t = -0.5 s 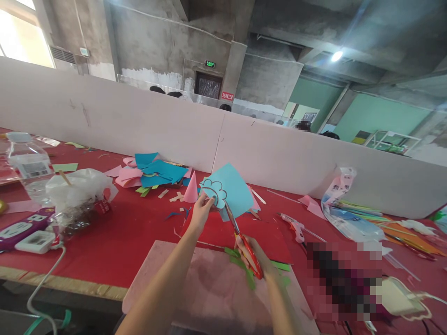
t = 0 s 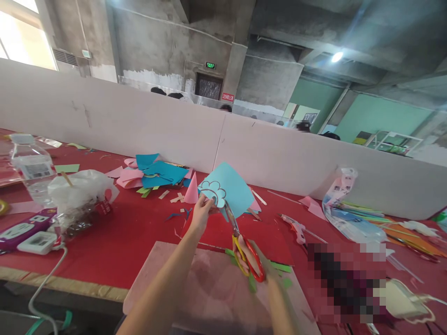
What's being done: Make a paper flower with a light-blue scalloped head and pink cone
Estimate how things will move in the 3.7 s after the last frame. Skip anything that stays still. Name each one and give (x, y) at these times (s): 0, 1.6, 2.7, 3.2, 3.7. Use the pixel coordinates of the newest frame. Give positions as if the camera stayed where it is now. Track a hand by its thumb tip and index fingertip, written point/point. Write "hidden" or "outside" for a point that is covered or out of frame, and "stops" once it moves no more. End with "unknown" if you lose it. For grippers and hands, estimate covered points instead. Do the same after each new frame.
left hand: (215, 199)/(214, 196) (227, 207)/(229, 217) (223, 204)/(224, 208) stops
right hand: (236, 241)/(232, 239) (239, 231)/(241, 243) unknown

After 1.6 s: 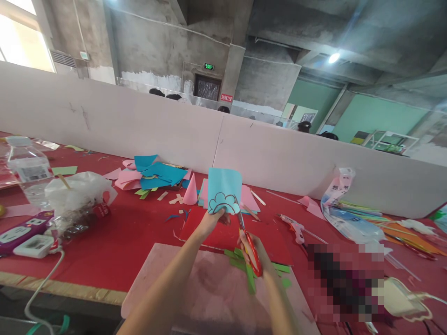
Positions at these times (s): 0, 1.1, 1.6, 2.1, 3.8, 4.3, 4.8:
left hand: (227, 207)/(229, 218) (223, 205)/(223, 209) (225, 206)/(224, 207) (223, 208)/(222, 209) (233, 211)/(233, 220) (233, 211)/(233, 220) (230, 209)/(229, 213)

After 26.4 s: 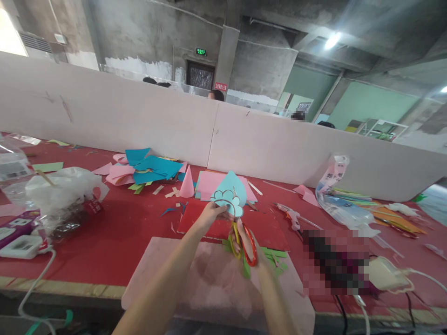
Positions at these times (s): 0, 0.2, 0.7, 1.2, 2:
right hand: (241, 226)/(234, 235) (239, 223)/(233, 229) (235, 224)/(233, 221) unknown

